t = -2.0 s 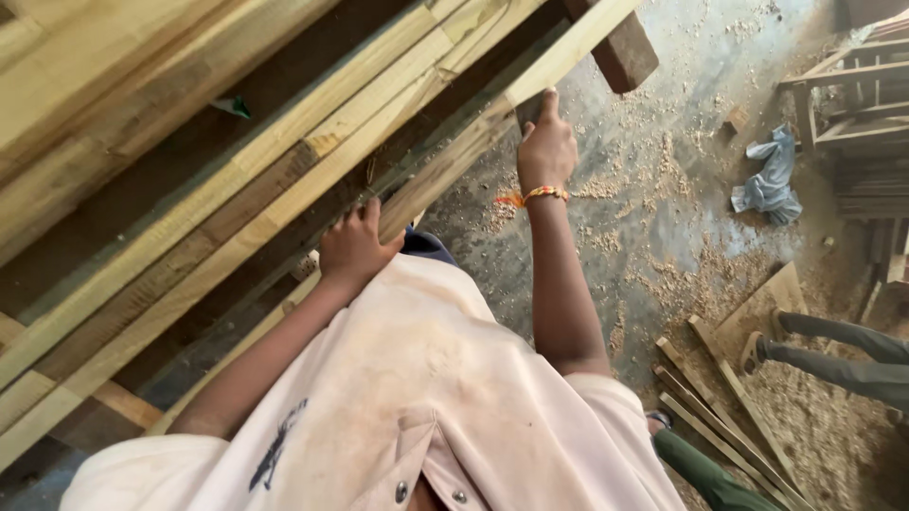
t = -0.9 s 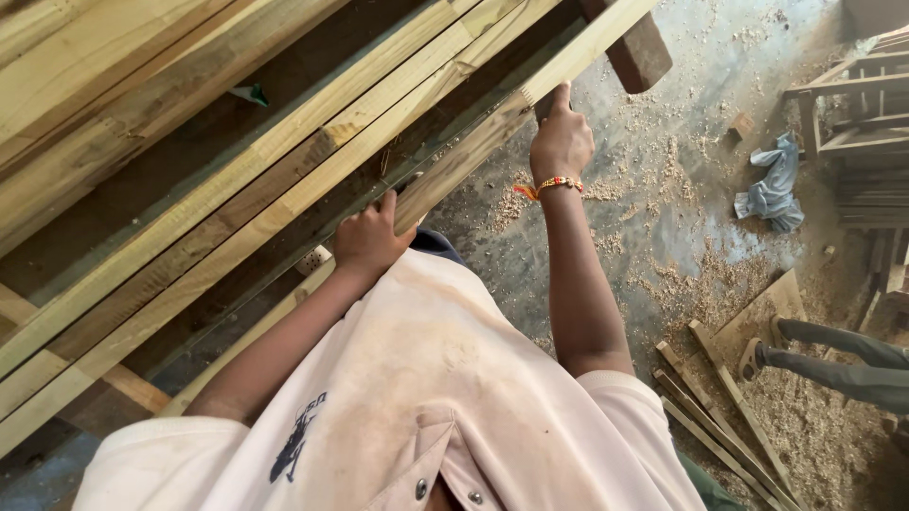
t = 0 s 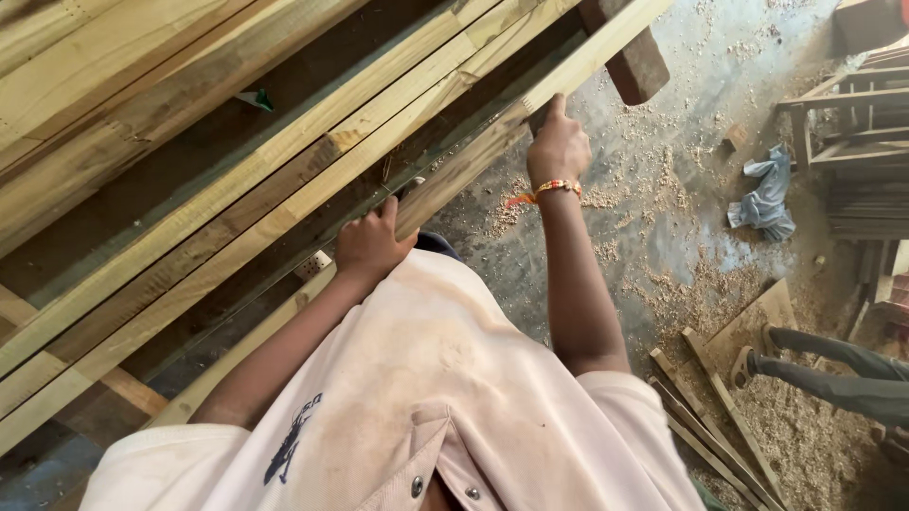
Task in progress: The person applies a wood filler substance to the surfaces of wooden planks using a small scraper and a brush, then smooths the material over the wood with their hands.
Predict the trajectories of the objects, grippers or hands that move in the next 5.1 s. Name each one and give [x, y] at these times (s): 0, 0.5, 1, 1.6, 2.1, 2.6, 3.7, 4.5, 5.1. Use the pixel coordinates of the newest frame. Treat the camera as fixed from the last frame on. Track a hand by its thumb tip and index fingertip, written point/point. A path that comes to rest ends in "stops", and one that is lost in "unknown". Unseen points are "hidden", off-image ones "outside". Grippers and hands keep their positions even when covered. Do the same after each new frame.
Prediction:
long finger-jointed wooden plank: [476, 153] [472, 162] [467, 158] [472, 153] [472, 152] [470, 147] [468, 168] [470, 172] [442, 181]
metal scraper with brown handle: [540, 122] [540, 139] [529, 127] [536, 122] [541, 116] [537, 117] [525, 259] [547, 172] [499, 259]
left hand: [414, 232]/[389, 203] [412, 235]/[386, 196] [409, 238]/[381, 204] [410, 232]/[383, 199] [410, 231]/[383, 198] [410, 232]/[382, 191] [381, 209]/[386, 240] [398, 256]/[377, 220] [366, 244]/[362, 245]
right hand: [546, 136]/[558, 103] [538, 144]/[549, 117] [533, 139]/[544, 107] [541, 132]/[554, 104] [550, 129]/[557, 96] [543, 126]/[554, 95] [521, 260]/[539, 233] [540, 179]/[575, 141] [486, 267]/[514, 231]

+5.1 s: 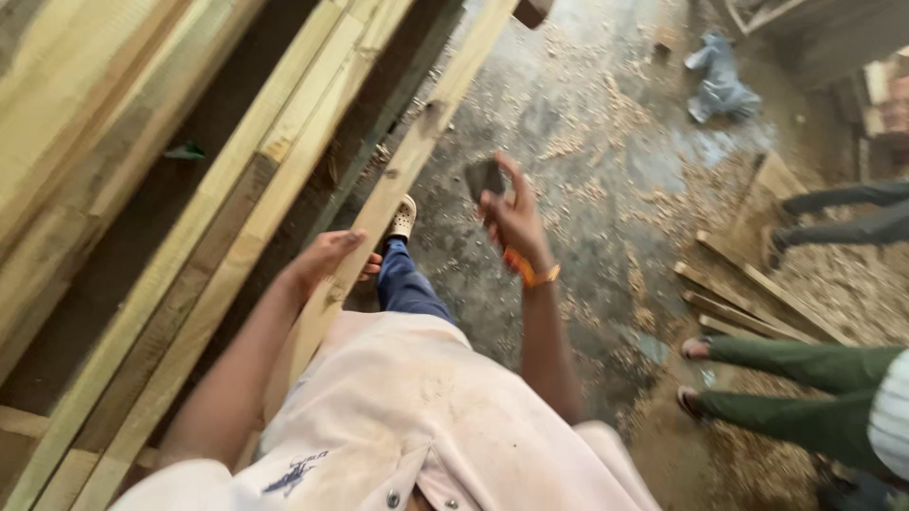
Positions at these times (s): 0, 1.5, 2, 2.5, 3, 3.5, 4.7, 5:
long finger-jointed wooden plank: [412, 153] outside outside outside outside outside hidden hidden
metal scraper with brown handle: [490, 192] [349, 353] [246, 389] [354, 501] [338, 486] outside outside outside
left hand: [371, 236]/[369, 242] outside outside [202, 507]/outside [144, 429]/[212, 420] [101, 402]/[171, 396] outside outside
right hand: [481, 203]/[492, 161] [330, 366]/[368, 330] [223, 384]/[251, 366] [342, 491]/[386, 471] [336, 484]/[369, 459] outside/[137, 500] outside outside

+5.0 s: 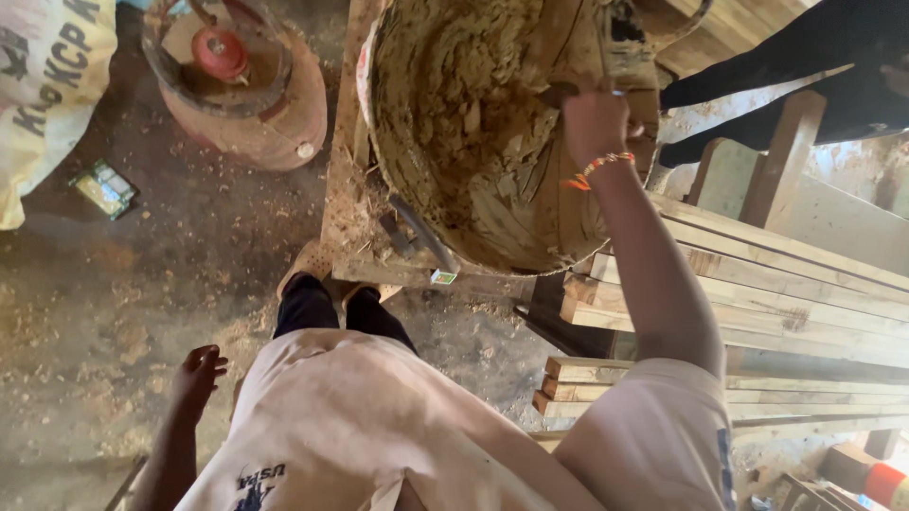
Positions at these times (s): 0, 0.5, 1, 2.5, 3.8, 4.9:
metal scraper with brown handle: [565, 97] [549, 81] [565, 52] [569, 165] [621, 249] [517, 309]
left hand: [220, 341]/[222, 340] [238, 351]/[239, 350] [253, 378]/[254, 378] [248, 328]/[251, 327] [223, 316]/[223, 316] [212, 274]/[216, 274]
right hand: [582, 121]/[579, 112] [568, 99]/[561, 88] [564, 71]/[559, 65] [578, 166]/[588, 164] [636, 252]/[619, 243] [534, 334]/[532, 313]

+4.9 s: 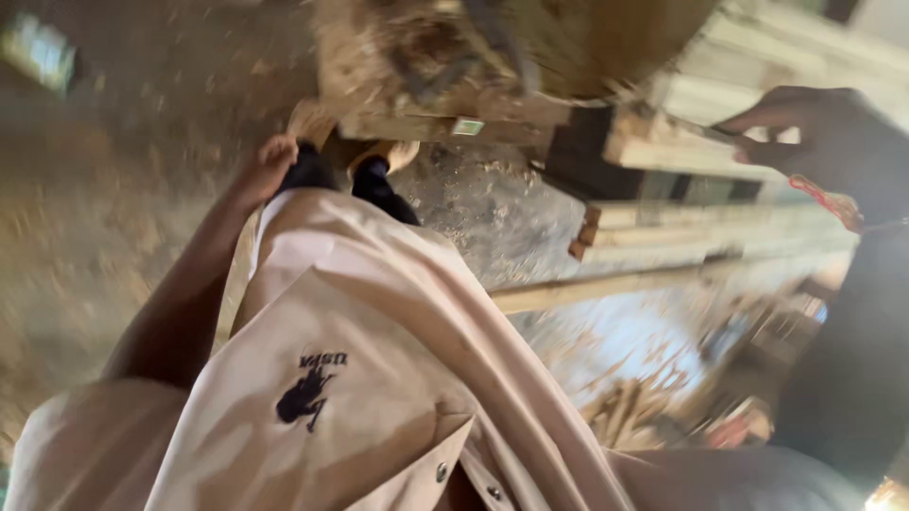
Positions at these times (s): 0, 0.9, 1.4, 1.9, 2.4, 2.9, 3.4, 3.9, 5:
long finger-jointed wooden plank: [618, 287] [688, 140] [692, 136] [668, 141] [688, 163] [669, 141] [656, 120] [670, 121] [724, 119]
metal scraper with brown handle: [710, 132] [580, 211] [590, 187] [584, 184] [556, 165] [570, 159] [537, 180] [618, 153] [629, 146]
left hand: [303, 145]/[305, 146] [516, 101]/[492, 125] [518, 107]/[505, 133] [496, 115]/[474, 117] [495, 156]/[480, 138] [473, 164]/[484, 123] [471, 158]/[480, 121] [460, 117]/[437, 112] [486, 103]/[499, 72]
right hand: [740, 163]/[732, 136] [585, 219]/[591, 209] [580, 200]/[593, 187] [566, 198]/[582, 189] [544, 178]/[562, 166] [553, 170]/[572, 162] [527, 188]/[537, 174] [602, 165]/[622, 148] [613, 154]/[631, 141]

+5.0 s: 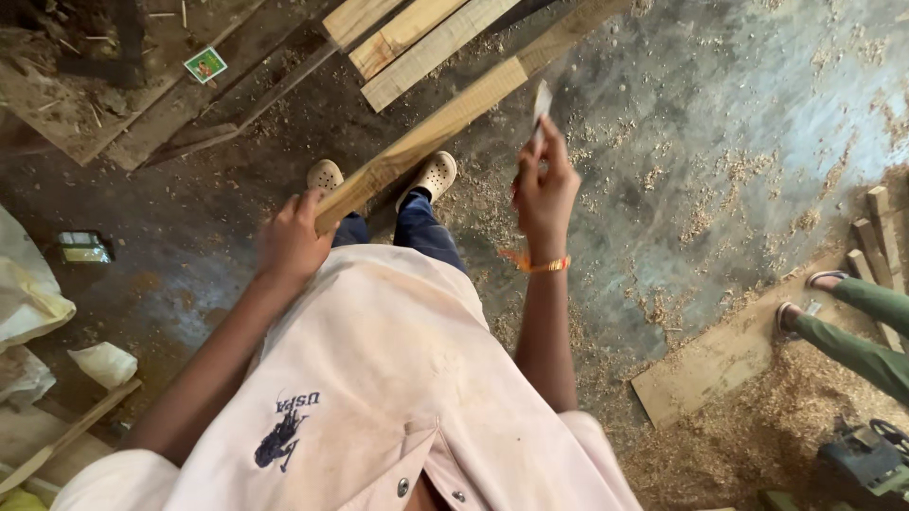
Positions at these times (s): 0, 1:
metal scraper with brown handle: [540, 125] [523, 133]
right hand: [523, 154]/[537, 118] [508, 166]/[512, 136]

